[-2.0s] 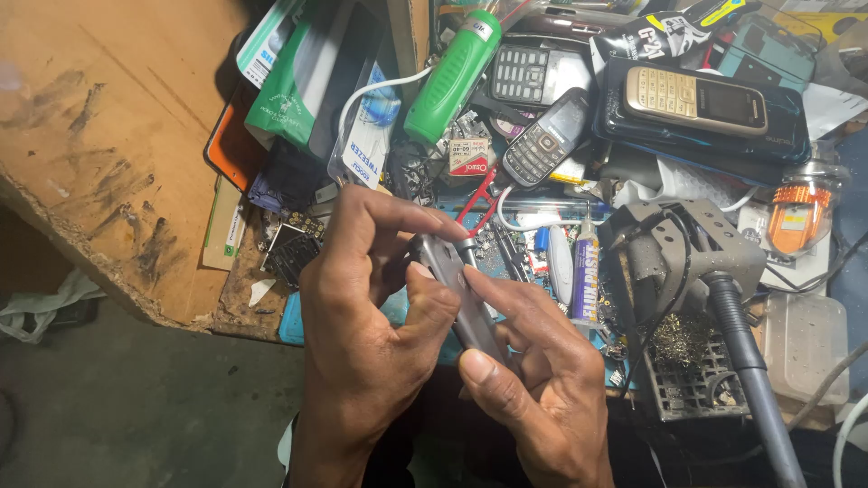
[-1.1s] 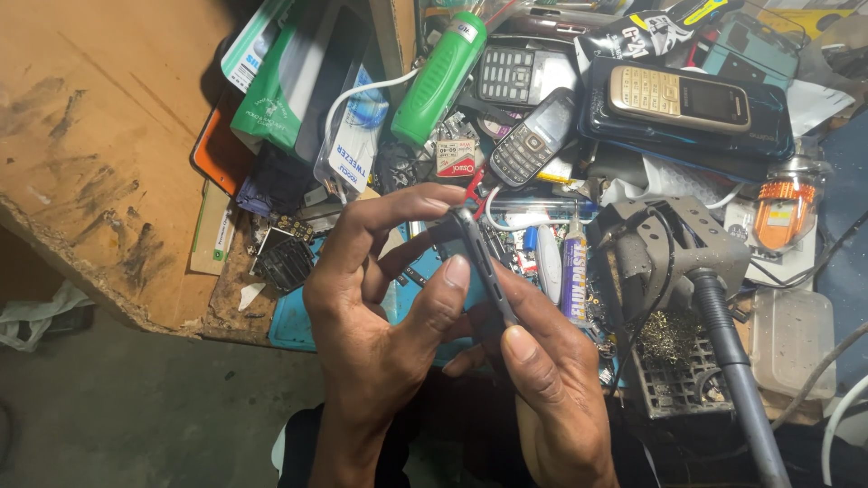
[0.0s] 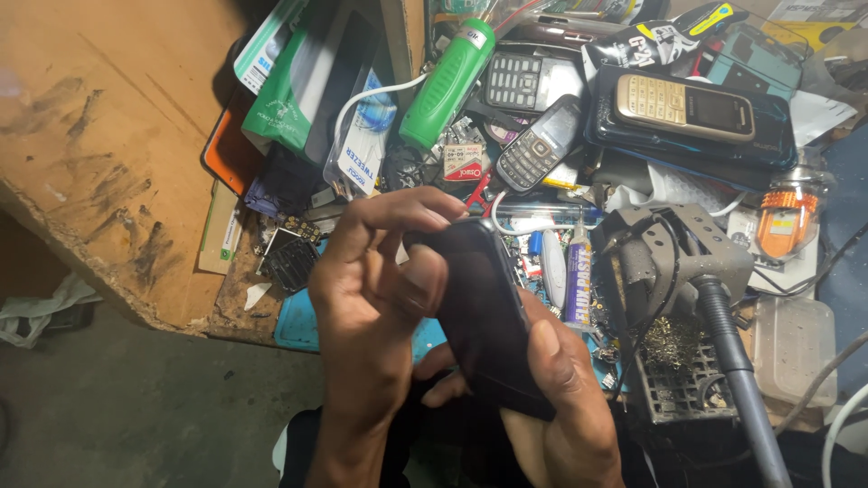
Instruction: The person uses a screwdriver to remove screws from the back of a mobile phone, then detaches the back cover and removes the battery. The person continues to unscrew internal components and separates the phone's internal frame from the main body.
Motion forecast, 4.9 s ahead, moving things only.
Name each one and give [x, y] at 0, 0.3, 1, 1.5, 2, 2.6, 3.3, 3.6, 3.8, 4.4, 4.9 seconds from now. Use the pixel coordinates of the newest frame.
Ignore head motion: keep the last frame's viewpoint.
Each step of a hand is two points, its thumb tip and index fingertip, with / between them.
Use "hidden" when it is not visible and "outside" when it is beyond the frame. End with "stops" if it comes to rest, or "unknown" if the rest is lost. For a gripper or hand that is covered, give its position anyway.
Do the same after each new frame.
black smartphone: [480, 314] [469, 324] [452, 308] [489, 312] [510, 325] [472, 323] [423, 318] [363, 288] [332, 285] [395, 293] [380, 288]
silver precision screwdriver: [478, 296] [478, 296] [478, 296] [478, 296] [478, 296] [478, 296] [478, 296] [478, 296] [478, 296] [473, 291] [562, 325]
left hand: [435, 260]/[435, 224] [340, 231]/[489, 215] [399, 295]/[498, 248] [448, 345]/[525, 272] [477, 351]/[544, 294] [420, 267]/[518, 263] [316, 253]/[459, 229] [245, 222]/[364, 178] [214, 228]/[311, 174] [283, 221]/[382, 192] [274, 247]/[368, 264]
right hand: [554, 336]/[463, 281] [559, 315]/[441, 304] [516, 330]/[548, 284] [508, 336]/[541, 299] [474, 359]/[556, 315] [549, 303]/[537, 279] [493, 330]/[493, 288] [586, 302]/[592, 283] [526, 312]/[523, 292] [479, 322]/[494, 268] [518, 326]/[548, 297]

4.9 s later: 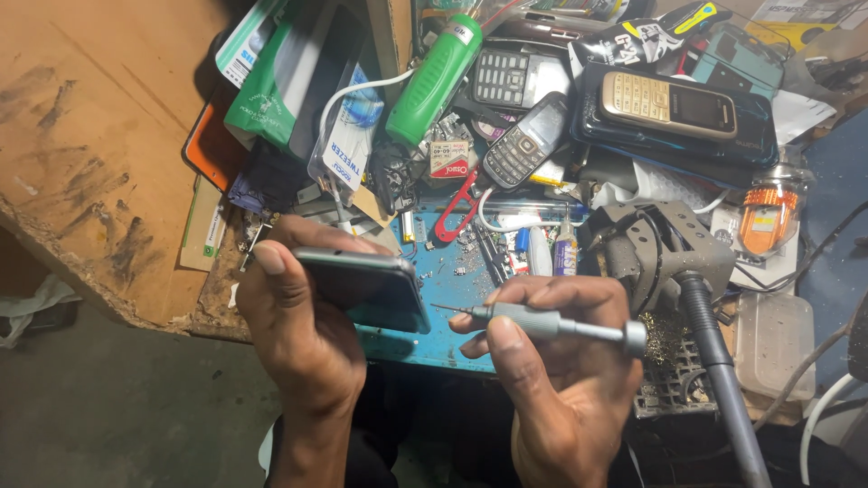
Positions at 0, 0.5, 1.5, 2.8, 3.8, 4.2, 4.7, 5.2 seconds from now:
black smartphone: [364, 287] [365, 309] [373, 316] [375, 326] [395, 288] [382, 282] stops
silver precision screwdriver: [545, 324] [545, 364] [540, 361] [546, 391] [529, 331] [511, 349] [506, 347] [508, 332]
left hand: [254, 246]/[353, 263] [272, 258]/[347, 273] [329, 273]/[353, 300] [331, 281]/[354, 307] [405, 250]/[394, 248] [353, 233]/[350, 239] [342, 229]/[341, 234] [356, 231]/[346, 233]
right hand: [502, 325]/[533, 296] [490, 351]/[526, 329] [488, 359]/[525, 334] [485, 389]/[536, 349] [482, 315]/[513, 297] [463, 334]/[488, 323] [459, 333]/[481, 321] [461, 326]/[487, 314]

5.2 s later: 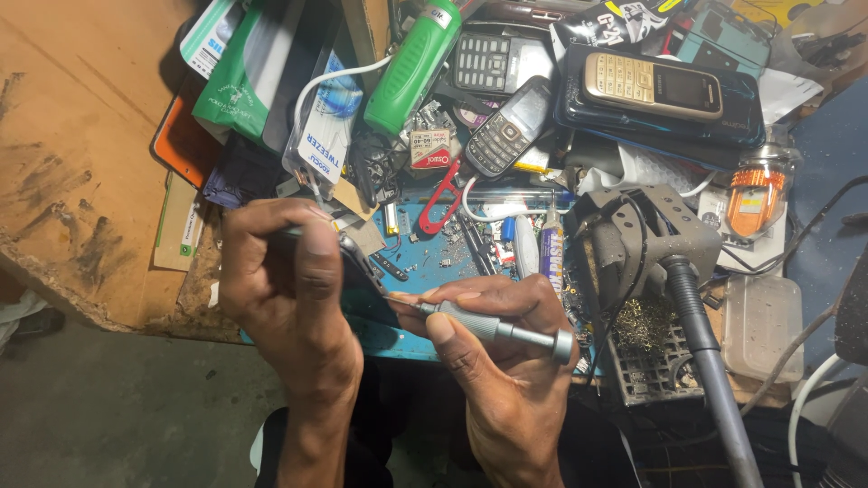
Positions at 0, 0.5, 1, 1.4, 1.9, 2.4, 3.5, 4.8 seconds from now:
black smartphone: [353, 274] [313, 252] [305, 265] [304, 264] [319, 269] [325, 268] [338, 269] [359, 255]
dark phone back cover: hidden hidden hidden hidden hidden hidden [344, 261] [407, 256]
silver precision screwdriver: [488, 327] [482, 326] [495, 341] [487, 342] [481, 344] [499, 320] [479, 333] [508, 318]
left hand: [326, 227]/[318, 229] [344, 238]/[310, 229] [175, 218]/[229, 218] [181, 223]/[222, 224] [192, 223]/[234, 196] [205, 223]/[242, 212] [286, 228]/[266, 239] [420, 270]/[365, 164]
right hand: [441, 322]/[468, 309] [429, 317]/[455, 307] [450, 325]/[473, 318] [442, 323]/[462, 323] [433, 321]/[457, 316] [447, 302]/[466, 301] [427, 319]/[463, 292] [455, 308]/[484, 294]

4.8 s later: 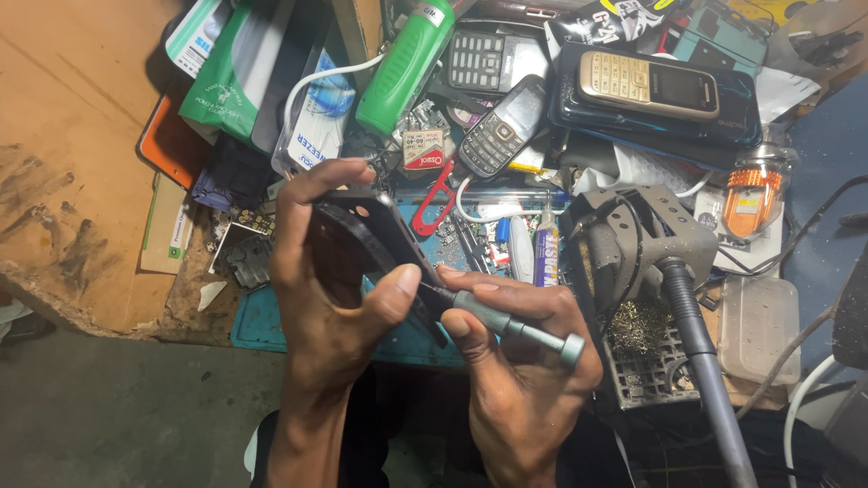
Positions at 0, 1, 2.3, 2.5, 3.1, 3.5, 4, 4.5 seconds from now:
black smartphone: [350, 258] [322, 288] [330, 293] [337, 299] [361, 308] [367, 310] [373, 314] [336, 291]
dark phone back cover: [400, 258] [387, 227] [419, 284] stops
silver precision screwdriver: [502, 321] [479, 316] [498, 307] [506, 316] [476, 318] [450, 336] [458, 318] [505, 307]
left hand: [413, 272]/[356, 165] [239, 230]/[302, 162] [259, 237]/[325, 144] [263, 239]/[335, 150] [310, 242]/[378, 174] [328, 248]/[390, 182] [339, 248]/[402, 184] [241, 224]/[300, 198]
right hand: [448, 311]/[478, 296] [430, 309]/[449, 296] [447, 299]/[462, 290] [452, 306]/[468, 290] [433, 317]/[443, 292] [398, 335]/[412, 310] [406, 324]/[428, 295] [474, 312]/[476, 291]

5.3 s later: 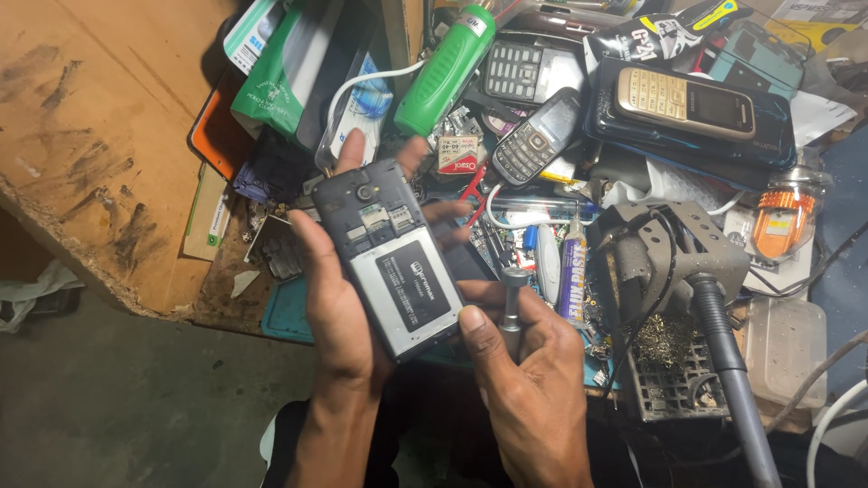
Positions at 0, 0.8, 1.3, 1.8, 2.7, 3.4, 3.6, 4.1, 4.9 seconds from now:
black smartphone: [391, 260] [498, 249] [454, 262] [499, 244] [492, 248] [505, 245] [518, 245] [534, 241] [425, 278]
dark phone back cover: [464, 264] [464, 264] [404, 264] [363, 225] [347, 166] [449, 135] [487, 131] [497, 122] [516, 231]
silver precision screwdriver: [511, 309] [569, 315] [518, 317] [562, 323] [548, 320] [567, 336] [580, 334] [597, 330] [487, 333]
left hand: [288, 218]/[359, 138] [395, 235]/[377, 219] [395, 234]/[383, 232] [286, 220]/[279, 202] [324, 215]/[287, 195] [415, 210]/[383, 186] [457, 200]/[424, 165] [441, 204]/[446, 156] [381, 215]/[392, 204]
right hand: [462, 308]/[457, 297] [519, 293]/[515, 291] [479, 302]/[485, 296] [519, 301]/[516, 280] [509, 297]/[505, 283] [524, 317]/[516, 285] [538, 312]/[532, 277] [556, 305]/[542, 281] [445, 314]/[440, 285]

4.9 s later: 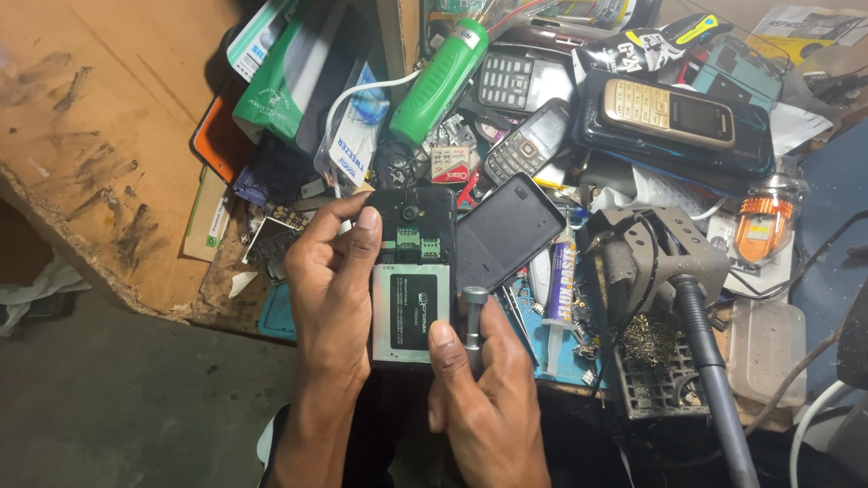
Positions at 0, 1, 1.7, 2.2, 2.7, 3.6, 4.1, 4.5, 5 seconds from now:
black smartphone: [414, 278] [509, 253] [478, 265] [491, 264] [489, 268] [404, 286] [398, 278] [391, 268] [394, 261]
dark phone back cover: [502, 233] [424, 224] [273, 251] stops
silver precision screwdriver: [473, 332] [563, 329] [536, 332] [546, 330] [547, 325] [536, 321] [541, 320] [578, 326] [496, 323]
left hand: [371, 217]/[383, 206] [375, 259]/[367, 253] [240, 291]/[201, 286] [374, 303]/[372, 287] [330, 261]/[361, 243] [349, 230]/[395, 174] [340, 227]/[380, 168] [318, 230]/[380, 175] [318, 225]/[395, 177]
right hand: [432, 312]/[429, 285] [521, 317]/[513, 294] [494, 321]/[483, 303] [506, 315]/[498, 303] [509, 313]/[496, 302] [536, 306]/[494, 306] [567, 323]/[528, 300] [619, 310]/[576, 305] [445, 325]/[461, 307]

